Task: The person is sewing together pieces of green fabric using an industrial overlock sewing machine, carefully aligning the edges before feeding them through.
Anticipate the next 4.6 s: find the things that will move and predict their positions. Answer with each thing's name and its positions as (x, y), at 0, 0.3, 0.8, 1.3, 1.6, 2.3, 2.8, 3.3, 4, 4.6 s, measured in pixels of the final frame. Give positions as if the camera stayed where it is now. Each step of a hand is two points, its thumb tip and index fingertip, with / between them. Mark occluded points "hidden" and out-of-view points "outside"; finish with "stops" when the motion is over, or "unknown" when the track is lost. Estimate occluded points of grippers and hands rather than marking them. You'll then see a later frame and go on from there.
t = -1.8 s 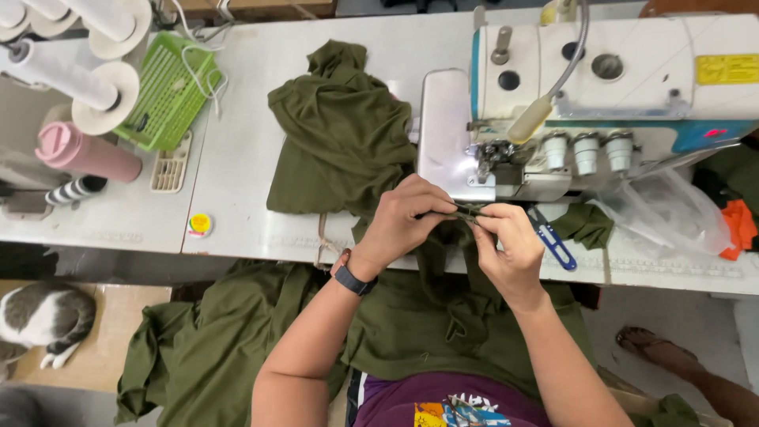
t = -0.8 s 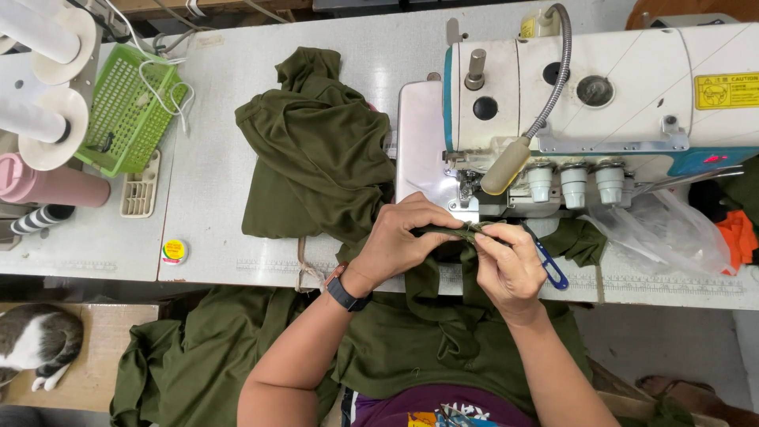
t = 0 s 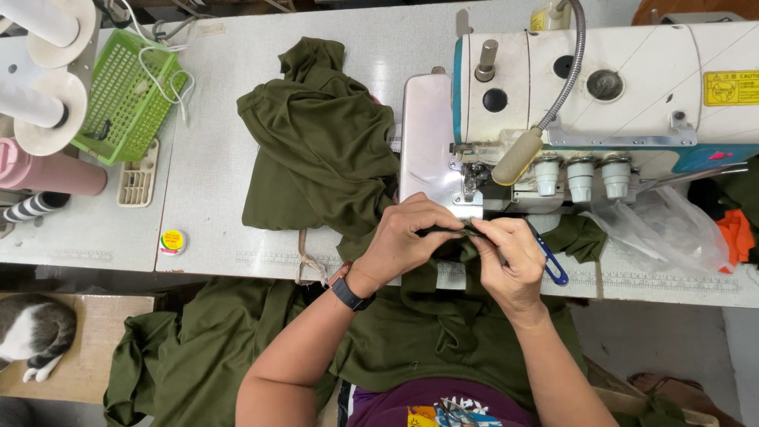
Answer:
olive green garment with hem band: (344, 166) (343, 167) (344, 184) (346, 221) (343, 214) (342, 179) (348, 168) (348, 175) (342, 179) (351, 174)
left hand: (461, 233)/(464, 228) (459, 234)/(463, 231) (451, 268)/(452, 271) (449, 333)/(449, 346) (434, 320)/(444, 314) (442, 212)/(444, 197) (455, 158)/(442, 135) (446, 181)/(447, 170) (452, 231)/(451, 222) (456, 210)/(452, 203)
right hand: (473, 229)/(475, 220) (473, 233)/(481, 227) (463, 269)/(469, 263) (475, 302)/(472, 309) (480, 302)/(475, 309) (465, 251)/(469, 249) (466, 207)/(474, 213) (463, 226)/(468, 216) (466, 237)/(461, 226) (428, 268)/(457, 232)

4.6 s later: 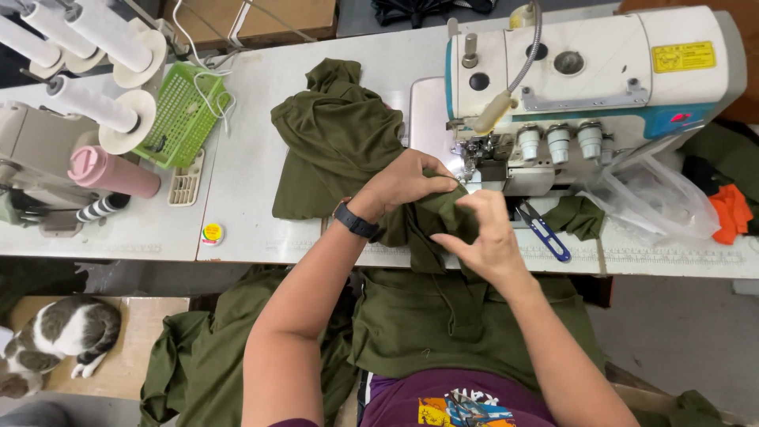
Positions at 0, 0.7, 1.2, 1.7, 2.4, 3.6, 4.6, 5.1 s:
olive green garment with hem band: (368, 157) (367, 161) (368, 160) (367, 162) (365, 164) (363, 177) (370, 160) (372, 159)
left hand: (458, 183)/(456, 180) (454, 192)/(450, 185) (451, 190)/(449, 190) (459, 201)/(458, 197) (460, 215)/(460, 206) (439, 223)/(441, 215) (460, 147)/(452, 123) (446, 146)/(438, 132)
right hand: (436, 236)/(460, 201) (484, 209)/(470, 211) (478, 215)/(463, 221) (476, 217)/(473, 213) (470, 215)/(477, 217) (472, 221)/(467, 219) (476, 182)/(481, 178) (471, 193)/(482, 181)

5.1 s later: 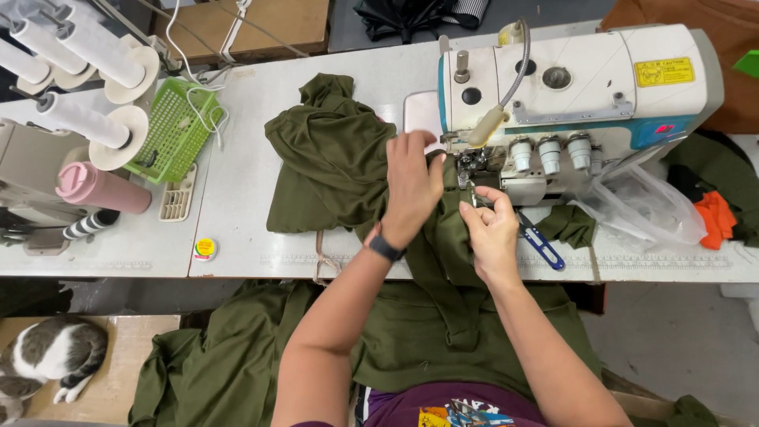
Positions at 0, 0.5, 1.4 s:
left hand: (441, 158)/(433, 145) (447, 203)/(457, 195) (437, 213)/(402, 178)
right hand: (466, 204)/(477, 191) (465, 211)/(479, 195) (459, 228)/(472, 215)

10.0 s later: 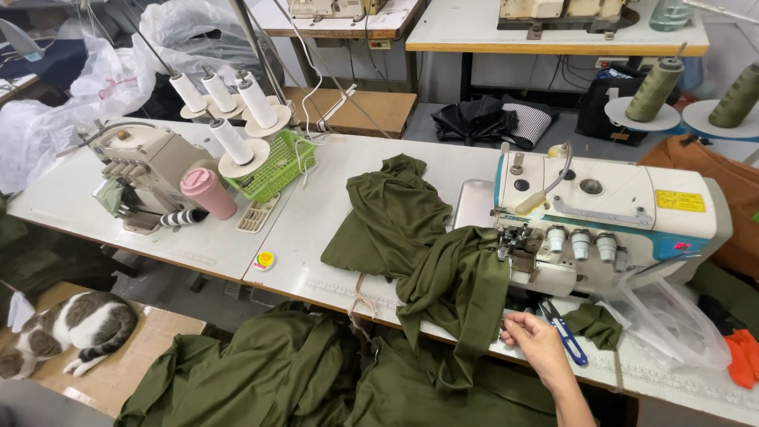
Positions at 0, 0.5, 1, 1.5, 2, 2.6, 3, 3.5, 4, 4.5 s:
olive green garment with hem band: (425, 249) (424, 247) (425, 247) (427, 250) (432, 252) (434, 280) (429, 278) (444, 273) (453, 297) (448, 285)
right hand: (508, 324)/(502, 318) (508, 323)/(503, 317) (508, 325)/(504, 320) (510, 313)/(509, 307) (441, 340)/(440, 327) (486, 340)/(483, 335) (462, 376)/(459, 373) (487, 350)/(482, 342) (494, 346)/(489, 335) (484, 362)/(476, 350)

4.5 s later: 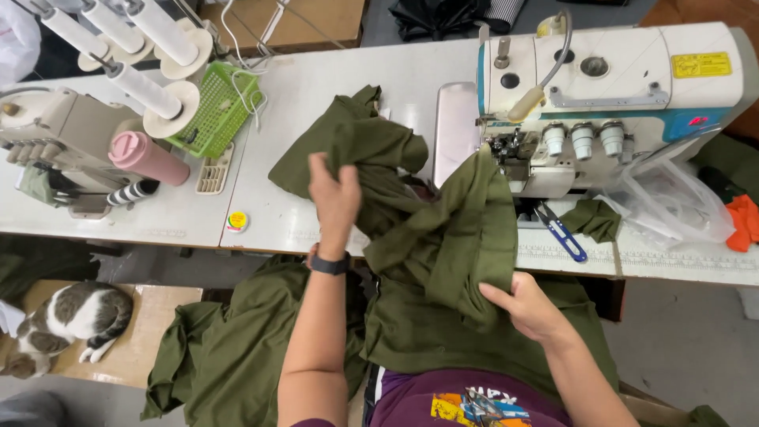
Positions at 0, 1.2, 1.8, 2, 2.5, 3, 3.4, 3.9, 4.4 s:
olive green garment with hem band: (429, 213) (408, 204) (421, 212) (417, 205) (410, 199) (411, 200) (409, 202) (416, 201) (406, 195)
left hand: (349, 170)/(334, 157) (473, 205)/(449, 193) (360, 152)/(354, 142) (409, 173)/(410, 167) (454, 224)/(458, 227) (472, 245)/(467, 237) (461, 231)/(451, 225) (400, 191)/(397, 186) (470, 193)/(478, 181)
right hand: (477, 285)/(468, 273) (472, 289)/(470, 286) (465, 300)/(460, 294) (484, 285)/(485, 281) (494, 216)/(492, 204) (487, 225)/(484, 213) stops

